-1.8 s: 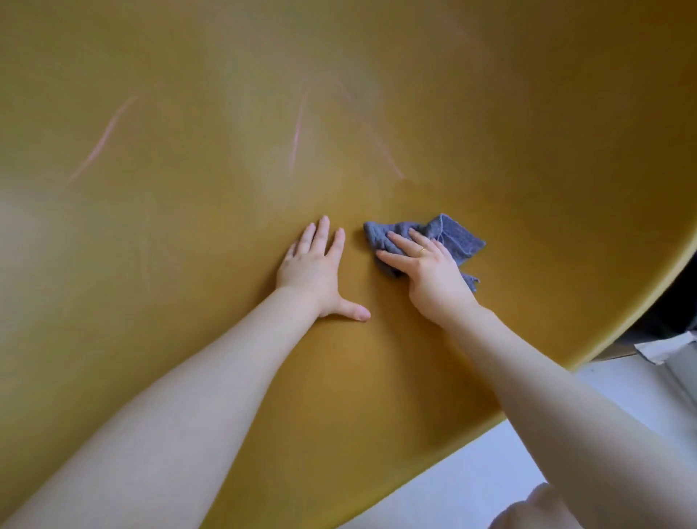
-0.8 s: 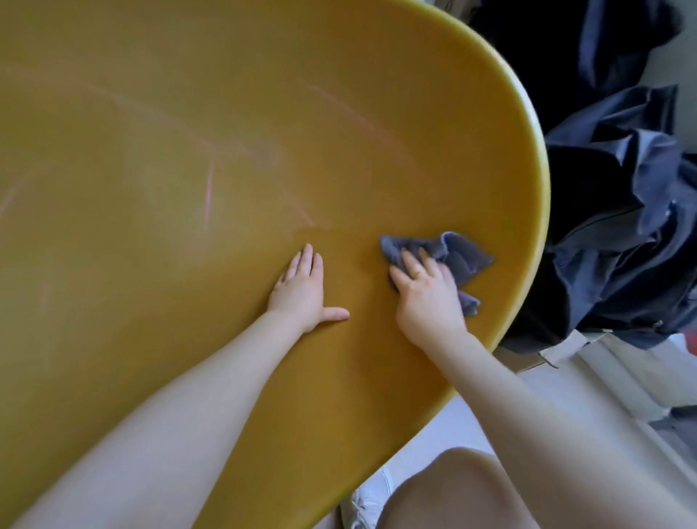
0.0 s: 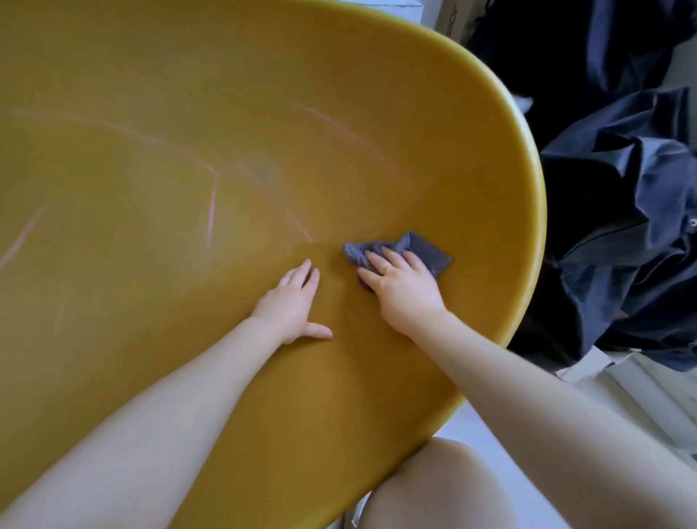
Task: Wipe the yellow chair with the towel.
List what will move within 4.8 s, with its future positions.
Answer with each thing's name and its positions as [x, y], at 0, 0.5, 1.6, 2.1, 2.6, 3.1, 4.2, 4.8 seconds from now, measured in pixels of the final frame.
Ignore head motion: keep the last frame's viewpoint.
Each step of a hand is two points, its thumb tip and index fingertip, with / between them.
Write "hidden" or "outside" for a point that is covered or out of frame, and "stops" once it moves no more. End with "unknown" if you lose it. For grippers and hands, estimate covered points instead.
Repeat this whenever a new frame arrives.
gray-blue towel: [399, 259] [396, 219] [439, 147] [349, 234] [348, 219] [369, 193] [350, 186] [365, 166]
left hand: [335, 328]/[318, 262] [312, 293]/[278, 228] [311, 292]/[278, 232] [311, 293]/[279, 233] [312, 292]/[279, 232] [287, 297]/[269, 230] [286, 290]/[255, 220] [302, 242]/[285, 155]
right hand: [375, 277]/[361, 263] [380, 235]/[365, 212] [410, 153]/[409, 152] [334, 244]/[323, 233] [327, 234]/[326, 229] [350, 199]/[349, 195] [347, 197]/[343, 195] [360, 179]/[357, 177]

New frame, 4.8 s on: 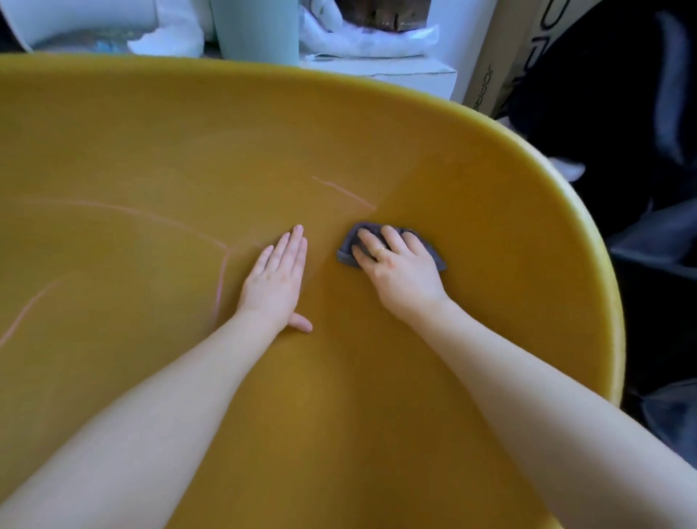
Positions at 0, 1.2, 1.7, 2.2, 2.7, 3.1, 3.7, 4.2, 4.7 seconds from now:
gray-blue towel: [389, 247] [351, 167] [349, 143] [332, 109] [286, 143] [298, 251] [335, 244] [363, 184] [341, 241]
left hand: [315, 326]/[301, 231] [313, 325]/[300, 230] [227, 260]/[200, 147] [217, 260]/[197, 151] [215, 254]/[197, 152] [215, 255]/[198, 156] [266, 288]/[261, 193] [269, 286]/[261, 195] [254, 339]/[216, 253]
right hand: [383, 264]/[380, 255] [345, 187]/[335, 166] [339, 152]/[330, 126] [332, 128]/[309, 99] [283, 149]/[267, 148] [290, 273]/[267, 261] [320, 268]/[302, 246] [349, 201]/[333, 174] [346, 256]/[329, 240]

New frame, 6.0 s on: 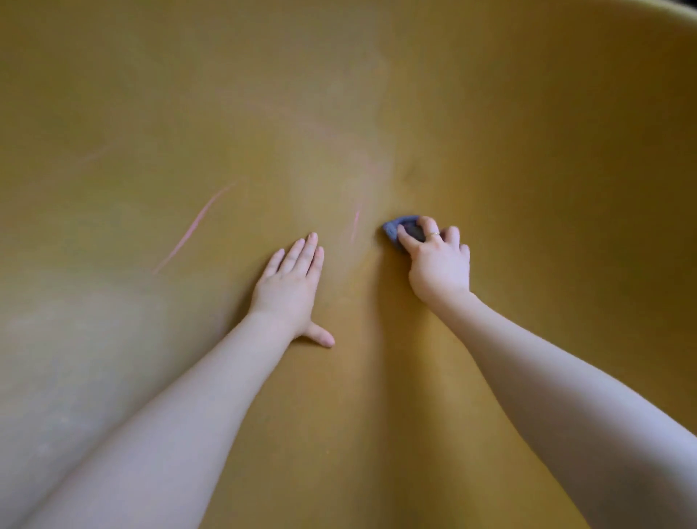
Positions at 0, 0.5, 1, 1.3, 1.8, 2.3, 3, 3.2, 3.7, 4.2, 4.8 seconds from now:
gray-blue towel: [411, 231] [381, 252] [385, 281] [396, 176] [387, 213] [385, 171] [337, 60] [321, 73] [338, 108] [384, 54] [367, 129]
left hand: [335, 337]/[319, 237] [337, 335]/[320, 236] [333, 335]/[321, 236] [326, 270]/[340, 175] [322, 264]/[333, 162] [321, 261]/[333, 159] [283, 166]/[268, 27] [286, 169]/[266, 19] [281, 172]/[261, 31] [294, 232]/[294, 125] [309, 276]/[286, 183]
right hand: [423, 250]/[399, 222] [391, 263]/[369, 242] [374, 305]/[349, 293] [409, 197]/[386, 184] [384, 229]/[359, 212] [385, 189]/[358, 167] [341, 92]/[321, 45] [336, 97]/[314, 67] [331, 110]/[302, 98] [391, 69]/[362, 43] [385, 147]/[362, 136]

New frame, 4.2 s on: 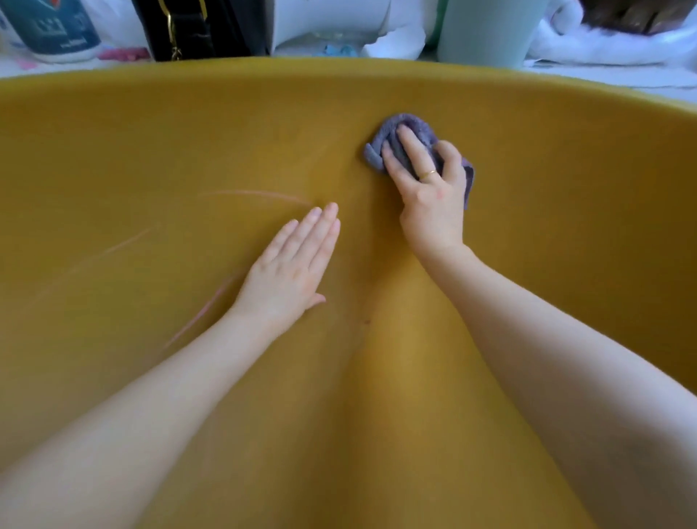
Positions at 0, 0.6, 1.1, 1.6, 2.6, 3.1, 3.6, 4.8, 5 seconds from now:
gray-blue towel: [417, 155] [393, 224] [351, 376] [325, 377] [329, 268] [318, 319] [303, 257] [312, 150] [303, 257]
left hand: [306, 317]/[317, 218] [315, 364]/[304, 269] [305, 400]/[292, 299] [296, 416]/[279, 317] [297, 415]/[278, 318] [291, 403]/[266, 308] [249, 343]/[219, 235] stops
right hand: [422, 171]/[395, 143] [408, 246]/[388, 229] [357, 401]/[325, 385] [305, 396]/[290, 378] [343, 293]/[325, 278] [314, 344]/[297, 328] [303, 283]/[282, 252] [324, 187]/[298, 148] [301, 279]/[276, 253]

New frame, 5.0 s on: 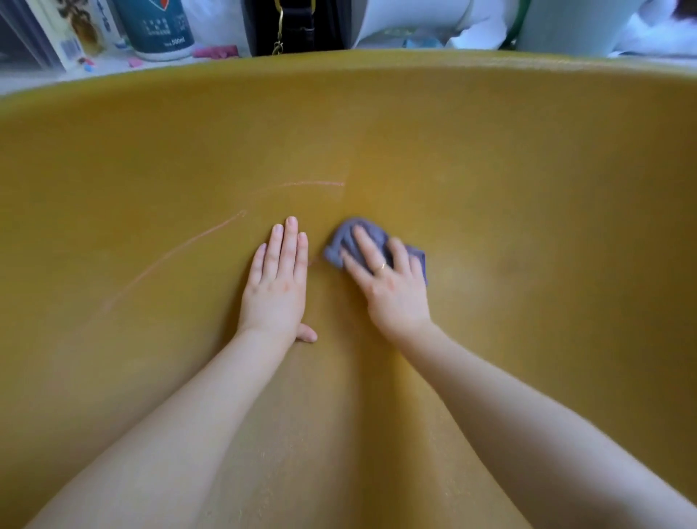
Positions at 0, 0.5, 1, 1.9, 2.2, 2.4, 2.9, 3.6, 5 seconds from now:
gray-blue towel: [372, 249] [389, 108] [350, 115] [323, 139] [319, 293] [311, 193] [303, 373] [289, 429] [282, 324]
left hand: [318, 328]/[295, 225] [297, 294]/[269, 185] [265, 261]/[237, 147] [261, 267]/[235, 154] [262, 262]/[236, 150] [230, 277]/[223, 178] [249, 416]/[234, 305] [246, 419]/[236, 315] [206, 469]/[195, 339]
right hand: [371, 271]/[346, 244] [402, 152]/[376, 105] [368, 153]/[339, 117] [326, 174]/[297, 141] [318, 318]/[289, 304] [329, 223]/[302, 202] [310, 391]/[278, 384] [263, 448]/[265, 438] [293, 343]/[273, 333]

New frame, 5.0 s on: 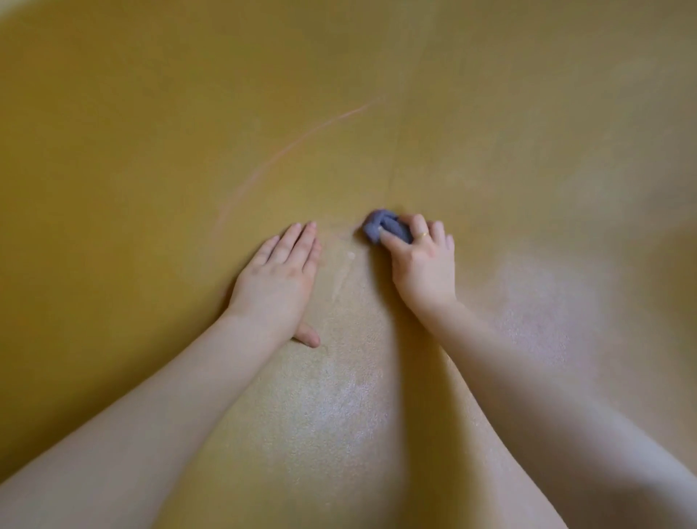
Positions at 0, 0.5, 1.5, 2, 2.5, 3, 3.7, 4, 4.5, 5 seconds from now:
gray-blue towel: [392, 229] [379, 269] [357, 221] [443, 44] [451, 5] outside [179, 45] [53, 146] [133, 114] [175, 217]
left hand: [324, 339]/[320, 225] [326, 334]/[323, 221] [322, 323]/[321, 223] [271, 205]/[270, 67] [273, 195]/[277, 69] [272, 182]/[277, 67] [2, 212]/[4, 89] outside outside [62, 281]/[34, 201]
right hand: [401, 249]/[381, 236] [364, 278]/[342, 253] [347, 223]/[329, 198] [444, 65]/[440, 10] [458, 29]/outside [352, 38]/outside [188, 93]/[168, 21] [62, 191]/[33, 137] [134, 159]/[117, 123] [166, 236]/[165, 218]

